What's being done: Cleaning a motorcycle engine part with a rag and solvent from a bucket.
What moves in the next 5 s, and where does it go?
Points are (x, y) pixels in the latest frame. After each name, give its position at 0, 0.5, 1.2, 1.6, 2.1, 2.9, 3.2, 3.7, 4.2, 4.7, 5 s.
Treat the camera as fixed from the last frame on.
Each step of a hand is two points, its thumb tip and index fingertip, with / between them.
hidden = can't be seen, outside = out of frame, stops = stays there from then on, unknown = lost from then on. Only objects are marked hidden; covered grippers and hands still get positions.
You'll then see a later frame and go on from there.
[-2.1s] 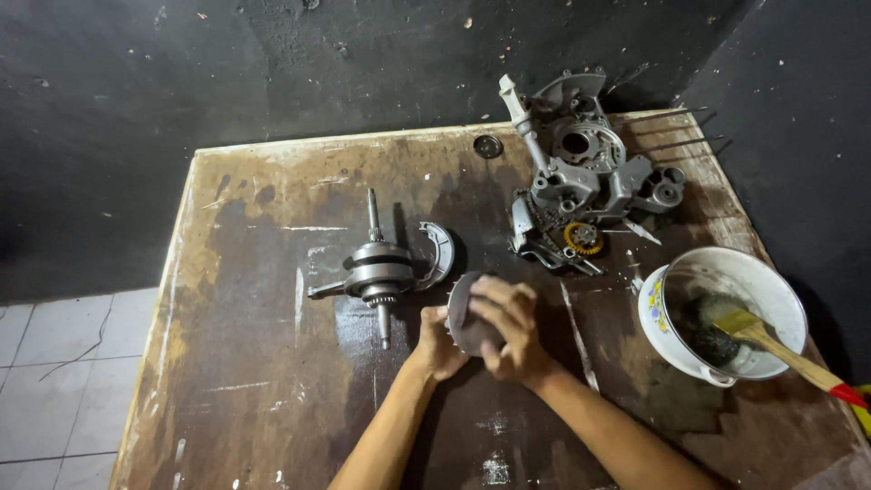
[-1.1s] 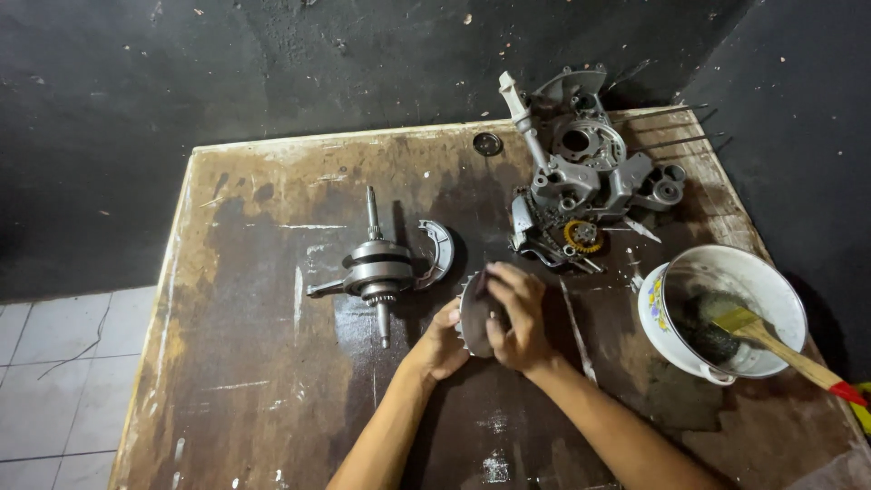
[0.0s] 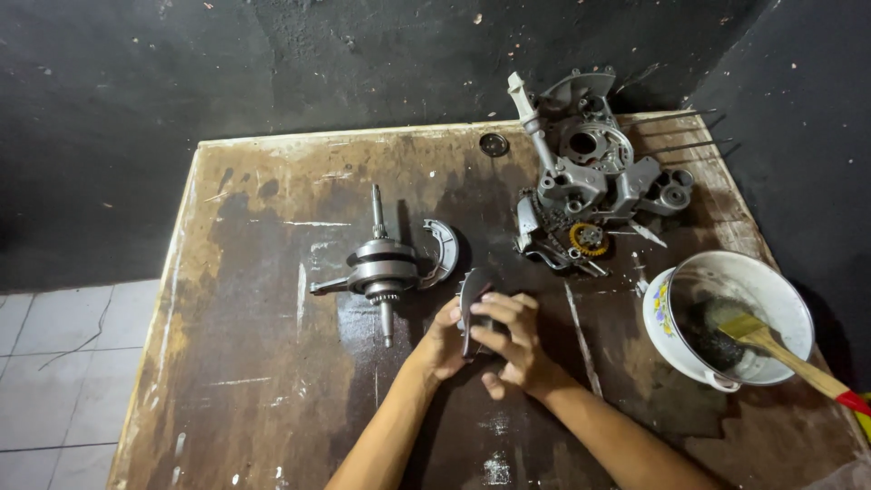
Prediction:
round finned metal pulley disc: (478, 313) (478, 308) (475, 306) (479, 314) (485, 319) (485, 317) (476, 310) (468, 300) (466, 300) (476, 311) (469, 303)
small dark folded rag or sandpaper: (472, 331) (492, 305) (466, 329) (482, 294) (473, 318) (485, 292) (468, 309) (490, 300) (467, 323) (472, 314) (479, 307)
left hand: (459, 312)/(484, 298) (449, 305)/(480, 290) (452, 311)/(480, 280) (461, 318)/(489, 292) (464, 329)/(496, 289) (470, 328)/(493, 287) (458, 316)/(486, 284) (436, 299)/(473, 293) (437, 304)/(475, 294) (453, 313)/(484, 286) (438, 305)/(480, 291)
right hand: (483, 376)/(473, 329) (484, 334)/(488, 289) (475, 371)/(469, 327) (492, 336)/(488, 291) (486, 361)/(476, 313) (489, 335)/(486, 288) (481, 346)/(472, 304) (482, 316)/(487, 275) (473, 358)/(466, 316) (476, 356)/(477, 305) (474, 344)/(472, 303)

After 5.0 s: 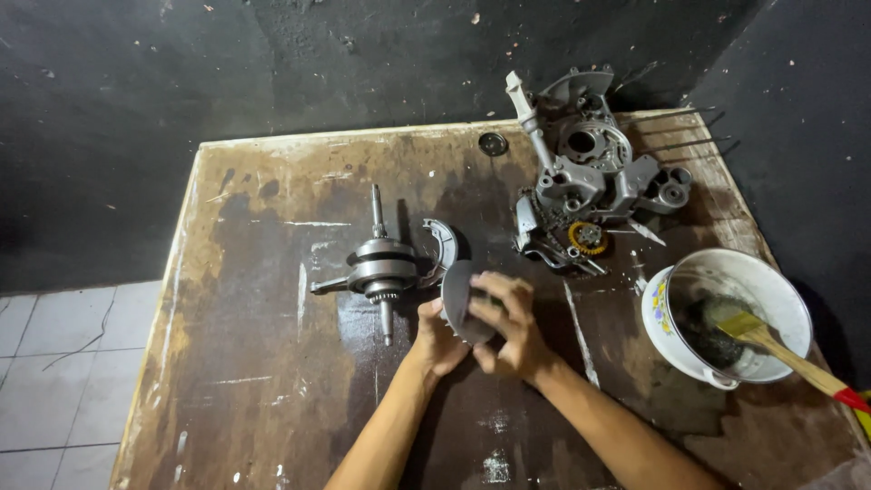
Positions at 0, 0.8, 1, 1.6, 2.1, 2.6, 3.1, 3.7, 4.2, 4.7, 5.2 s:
round finned metal pulley disc: (468, 302) (459, 295) (454, 292) (450, 293) (449, 292) (448, 291) (447, 291) (449, 293) (458, 293) (475, 307) (483, 315)
small dark folded rag or sandpaper: (478, 306) (499, 318) (466, 331) (469, 332) (486, 313) (490, 303) (474, 322) (471, 322) (483, 305) (479, 297) (472, 307)
left hand: (438, 305)/(479, 290) (414, 293)/(464, 280) (410, 291)/(465, 283) (407, 288)/(461, 277) (406, 286)/(461, 278) (405, 287)/(455, 276) (406, 287)/(458, 277) (409, 286)/(461, 274) (413, 286)/(466, 276) (440, 297)/(487, 291) (459, 311)/(496, 285)
right hand: (473, 343)/(471, 302) (485, 329)/(481, 301) (476, 352)/(466, 325) (478, 344)/(466, 323) (482, 327)/(478, 307) (481, 306)/(484, 289) (467, 337)/(469, 319) (468, 343)/(468, 311) (477, 318)/(479, 286) (486, 322)/(483, 292) (492, 345)/(481, 308)

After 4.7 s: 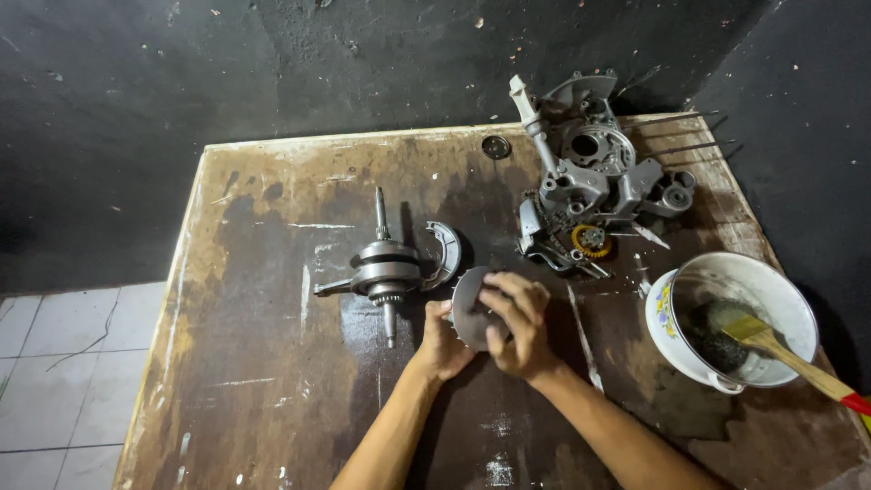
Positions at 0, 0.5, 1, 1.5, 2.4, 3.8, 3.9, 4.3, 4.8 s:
small dark folded rag or sandpaper: (482, 299) (475, 309) (492, 289) (476, 313) (472, 315) (475, 297) (471, 319) (484, 291) (468, 324)
left hand: (443, 300)/(489, 293) (462, 313)/(499, 287) (467, 311)/(500, 288) (469, 313)/(503, 289) (464, 311)/(500, 288) (439, 292)/(482, 286) (441, 295)/(483, 291) (445, 294)/(486, 290) (437, 291)/(481, 288)
right hand: (489, 324)/(486, 294) (495, 347)/(484, 310) (504, 324)/(500, 285) (494, 344)/(486, 313) (485, 356)/(479, 313) (481, 334)/(477, 293) (478, 342)/(474, 304) (487, 335)/(487, 282) (478, 377)/(465, 323)

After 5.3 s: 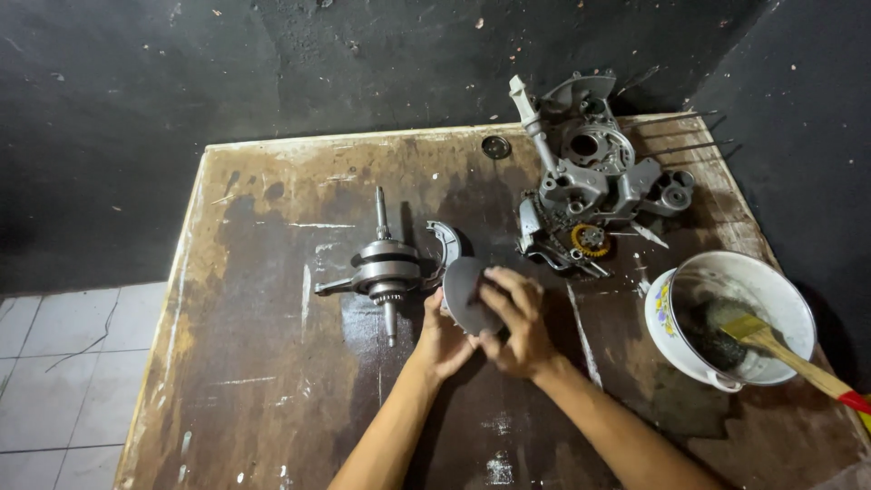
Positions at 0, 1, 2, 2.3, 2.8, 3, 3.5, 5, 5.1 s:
small dark folded rag or sandpaper: (480, 293) (475, 334) (495, 310) (491, 316) (477, 325) (492, 319) (494, 310) (493, 298) (484, 318)
left hand: (434, 290)/(477, 281) (421, 284)/(474, 279) (417, 286)/(472, 281) (417, 285)/(470, 277) (421, 283)/(470, 279) stops
right hand: (484, 329)/(482, 288) (480, 346)/(476, 320) (489, 304)/(492, 297) (486, 311)/(488, 304) (477, 327)/(480, 318) (488, 313)/(490, 310) (491, 303)/(492, 297) (491, 300)/(493, 285) (482, 329)/(483, 312)

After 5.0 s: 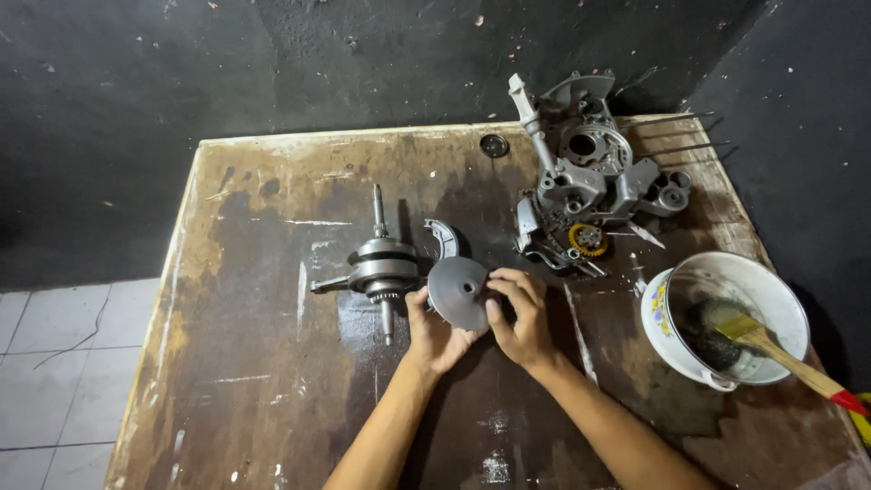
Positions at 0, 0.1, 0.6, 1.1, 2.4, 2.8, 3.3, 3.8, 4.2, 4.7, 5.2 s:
small dark folded rag or sandpaper: (491, 298) (481, 318) (490, 306) (480, 325) (491, 307) (470, 332) (492, 306) (487, 320) (490, 306) (473, 323) (468, 340)
right hand: (489, 300)/(491, 285) (480, 330)/(481, 312) (482, 317)/(490, 293) (479, 336)/(483, 316) (490, 313)/(487, 294) (482, 339)/(474, 318) (498, 305)/(492, 293) (483, 325)/(484, 307) (489, 314)/(489, 291) (478, 333)/(473, 308) (473, 358)/(470, 330)

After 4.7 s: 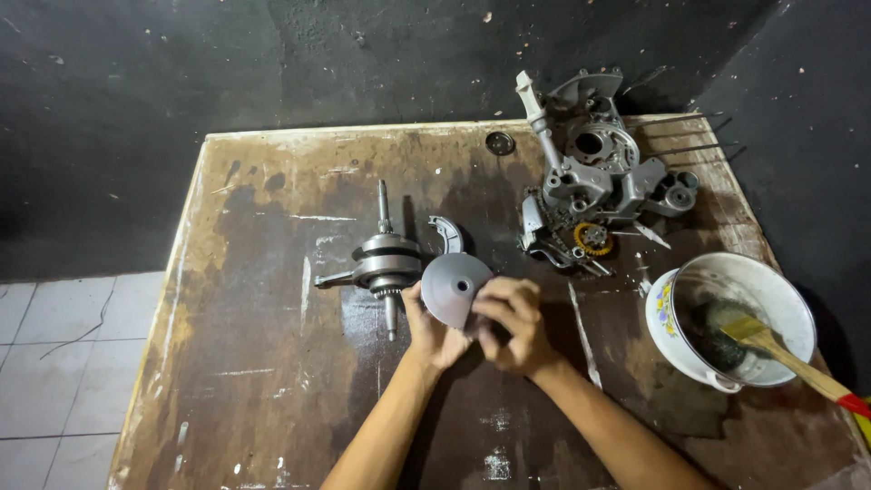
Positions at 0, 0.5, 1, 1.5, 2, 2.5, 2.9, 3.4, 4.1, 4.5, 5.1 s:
small dark folded rag or sandpaper: (476, 320) (471, 336) (493, 300) (478, 331) (495, 305) (483, 323) (495, 301) (468, 329) (500, 302) (481, 308) (478, 281)
right hand: (481, 330)/(477, 305) (475, 355)/(473, 327) (485, 309)/(494, 289) (479, 352)/(478, 320) (494, 318)/(493, 288) (488, 333)/(484, 307) (493, 309)/(492, 291) (480, 347)/(472, 315) (497, 308)/(497, 292) (483, 325)/(480, 294) (484, 320)/(481, 273)

